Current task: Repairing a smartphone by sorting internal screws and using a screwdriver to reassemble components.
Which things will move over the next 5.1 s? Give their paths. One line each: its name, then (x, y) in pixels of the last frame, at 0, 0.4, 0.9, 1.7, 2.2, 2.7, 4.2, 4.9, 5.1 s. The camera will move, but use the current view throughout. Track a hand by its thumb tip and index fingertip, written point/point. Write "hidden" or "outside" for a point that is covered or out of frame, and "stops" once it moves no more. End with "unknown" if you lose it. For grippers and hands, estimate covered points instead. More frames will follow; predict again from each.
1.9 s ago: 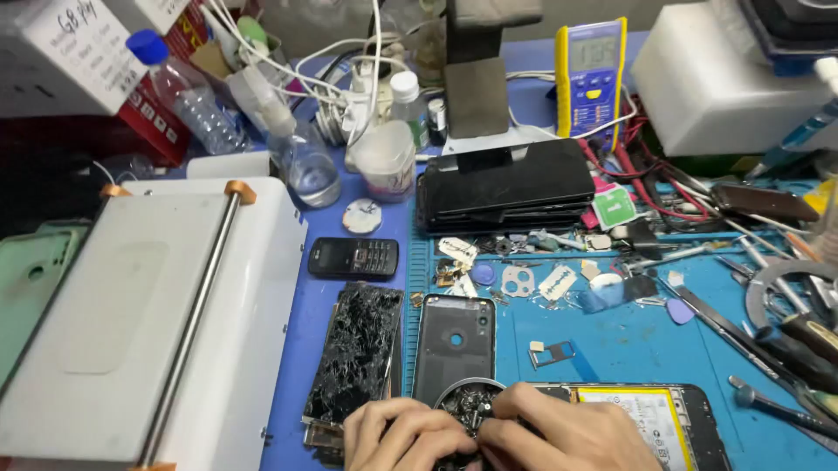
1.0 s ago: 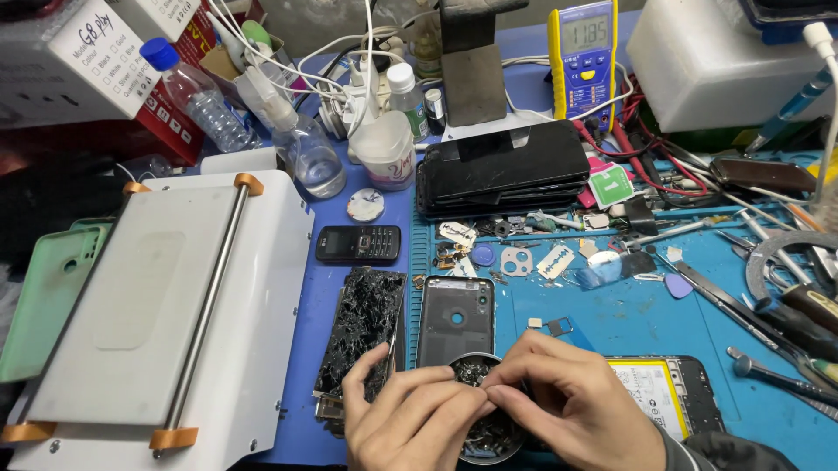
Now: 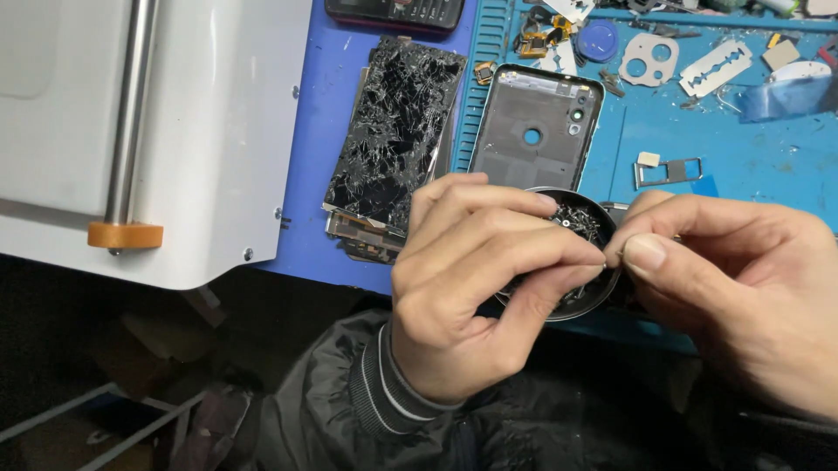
small blue plastic disc: hidden hidden hidden (498, 278) (498, 278) (498, 278) (507, 269) (515, 265) (495, 250)
left hand: (594, 269)/(590, 265) (580, 263)/(584, 258) (579, 246)/(576, 260) (558, 269)/(558, 269) (476, 243)/(480, 218) (456, 299)/(469, 264) (485, 271)/(472, 267) (498, 252)/(492, 257) (491, 277)/(510, 266)
right hand: (636, 253)/(617, 263) (637, 248)/(624, 262) (613, 262)/(601, 266) (658, 298)/(599, 277) (722, 308)/(709, 252) (545, 325)/(531, 262) (685, 308)/(680, 279) (645, 306)/(628, 258) (640, 293)/(653, 182)

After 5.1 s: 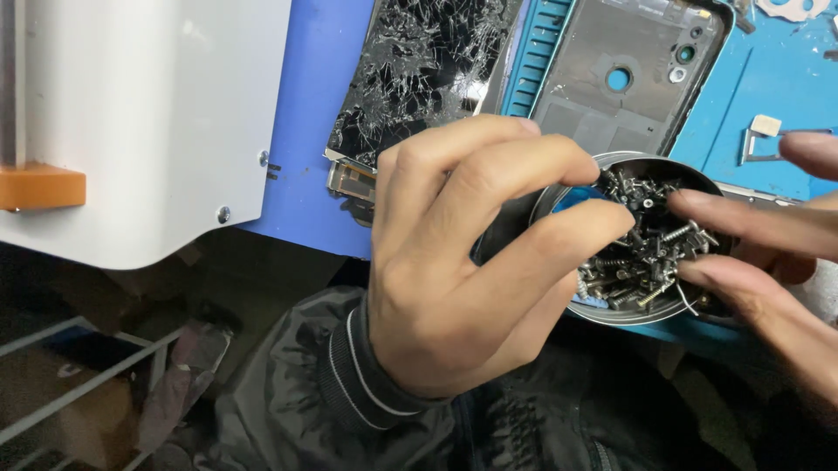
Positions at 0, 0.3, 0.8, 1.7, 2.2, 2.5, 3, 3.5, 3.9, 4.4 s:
left hand: (572, 235)/(617, 222) (636, 293)/(621, 270) (600, 251)/(610, 239) (649, 257)/(652, 247) (658, 256)/(644, 250) (648, 248)/(652, 247) (547, 226)/(572, 184) (564, 236)/(579, 228) (554, 238)/(577, 216) (584, 243)/(615, 198)
right hand: (708, 266)/(765, 130) (740, 283)/(754, 236) (679, 292)/(699, 224) (686, 281)/(708, 205) (671, 264)/(694, 213) (680, 260)/(697, 216) (722, 255)/(731, 185) (623, 266)/(606, 236) (627, 252)/(599, 227) (682, 269)/(689, 218)

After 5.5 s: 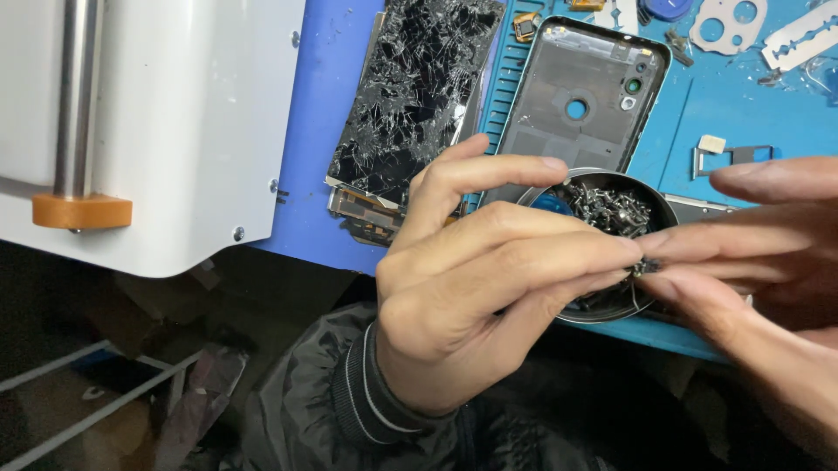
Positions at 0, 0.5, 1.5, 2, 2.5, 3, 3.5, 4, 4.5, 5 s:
clump of small screws: (643, 266) (644, 261) (671, 283) (652, 271) (633, 263) (628, 254) hidden hidden hidden hidden
bent white wire: (634, 290) (647, 274) (675, 241) stops
left hand: (613, 269)/(620, 256) (631, 290)/(629, 283) (633, 286)/(632, 281) (633, 288)/(641, 273) (607, 254)/(614, 263) (597, 268)/(610, 256) (603, 269)/(610, 241) (661, 304)/(659, 284) outside outside
right hand: (676, 286)/(732, 164) (666, 317)/(754, 196) (708, 304)/(767, 185) (683, 295)/(716, 208) (656, 291)/(714, 202) (647, 296)/(682, 205) (629, 273)/(643, 234) (654, 280)/(684, 194) outside outside

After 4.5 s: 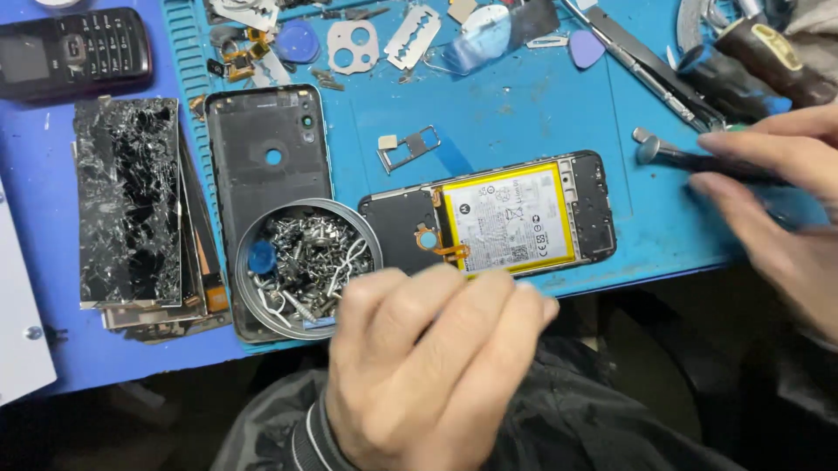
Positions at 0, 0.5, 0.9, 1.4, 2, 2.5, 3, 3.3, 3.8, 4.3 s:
black precision screwdriver: (717, 164) (758, 128) (751, 128) (743, 153) (727, 192) (724, 192) (716, 190) (749, 181) (663, 147) (704, 142)
left hand: (543, 301)/(539, 289) (619, 171)/(625, 164) (625, 171)/(635, 155) (624, 176)/(634, 161) (622, 195)/(627, 190) (631, 225)/(620, 192) (624, 228)/(625, 95) (633, 224)/(625, 165) (643, 183)/(633, 173) (650, 181)/(644, 168)
right hand: (710, 180)/(716, 137) outside/(820, 56) (828, 116)/(801, 97) (773, 159)/(729, 161) (744, 207)/(738, 195) (693, 189)/(693, 202) (696, 184)/(688, 204) (744, 222)/(817, 261) (711, 118)/(632, 126) (708, 153)/(823, 90)

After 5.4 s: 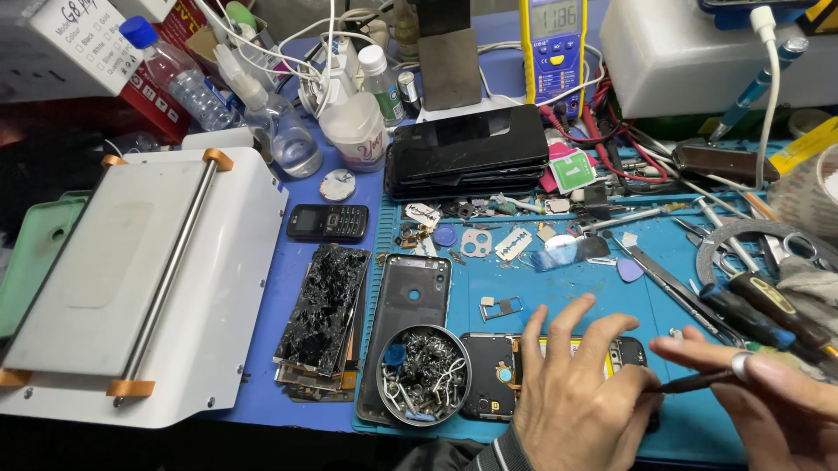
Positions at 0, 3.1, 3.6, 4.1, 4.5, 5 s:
left hand: (652, 398)/(644, 391) (397, 393)/(389, 376) (394, 414)/(385, 388) (392, 402)/(398, 391) (400, 409)/(385, 390) (399, 400)/(389, 402)

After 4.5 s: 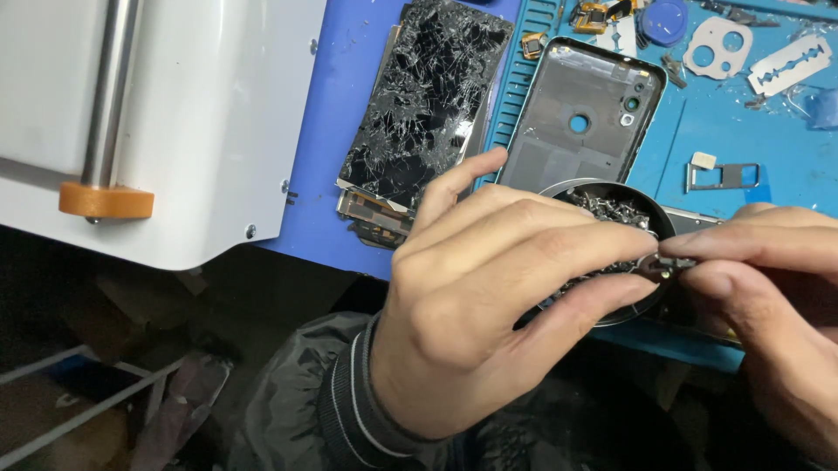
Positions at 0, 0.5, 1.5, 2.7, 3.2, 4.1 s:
cluster of dark screws: (665, 264) (670, 272) (675, 282) (685, 269) (677, 276) (660, 268)
left hand: (638, 292)/(637, 255) (640, 276)/(639, 280) (655, 287)/(659, 285) (646, 277)/(643, 275) (638, 278)/(648, 263) (629, 265)/(631, 272)
right hand: (711, 270)/(688, 240) (711, 280)/(688, 251) (719, 277)/(690, 258) (714, 260)/(691, 268) (717, 273)/(690, 281) (696, 273)/(674, 261)

